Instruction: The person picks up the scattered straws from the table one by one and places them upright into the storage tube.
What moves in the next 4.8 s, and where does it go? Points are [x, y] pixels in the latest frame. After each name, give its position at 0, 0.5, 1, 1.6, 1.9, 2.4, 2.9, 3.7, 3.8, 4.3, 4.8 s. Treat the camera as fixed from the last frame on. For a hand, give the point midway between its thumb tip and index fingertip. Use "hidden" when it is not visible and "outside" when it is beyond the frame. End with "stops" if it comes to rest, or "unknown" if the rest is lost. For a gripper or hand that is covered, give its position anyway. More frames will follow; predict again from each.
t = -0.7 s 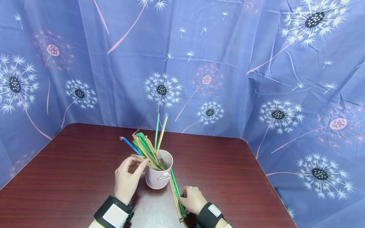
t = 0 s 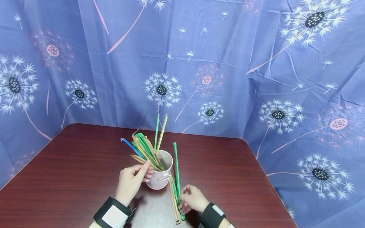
thin green wrapped straw: [177, 173] [181, 163] [164, 169] [155, 173] [154, 172] [142, 163] [138, 162] [153, 167] [154, 167] [153, 168] [150, 165]
wide green wrapped straw: [177, 194] [177, 194] [177, 194] [177, 194] [177, 194] [177, 194] [177, 194] [177, 194] [177, 194] [179, 193] [181, 183]
left hand: [153, 166] [158, 168] [162, 165] [161, 166] [156, 164] [144, 158] [141, 157] [159, 164] [159, 165] [158, 166] [154, 170]
right hand: [181, 197] [176, 190] [173, 194] [174, 195] [174, 197] [181, 196] [183, 196] [185, 195] [185, 195] [184, 200] [185, 194]

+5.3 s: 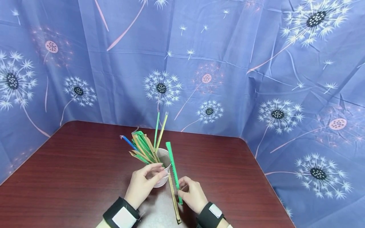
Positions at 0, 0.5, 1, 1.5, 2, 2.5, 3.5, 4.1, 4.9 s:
wide green wrapped straw: [175, 174] [165, 175] [145, 159] [138, 157] [149, 162] stops
brown paper-wrapped straw: [174, 198] [174, 198] [174, 197] [176, 194] [176, 194] [177, 195] [177, 175] [167, 183] [142, 159]
left hand: [166, 169] [167, 169] [141, 155] [135, 153] [148, 161] [150, 163] [164, 175] [169, 174] [137, 152]
right hand: [179, 189] [173, 193] [177, 200] [180, 197] [181, 198] [180, 201] [181, 192] [175, 197] [176, 203]

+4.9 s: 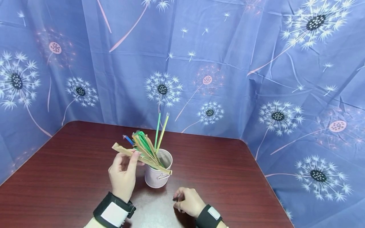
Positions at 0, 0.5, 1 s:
brown paper-wrapped straw: [143, 159] [141, 157] [154, 163]
left hand: [138, 152] [137, 153] [156, 162]

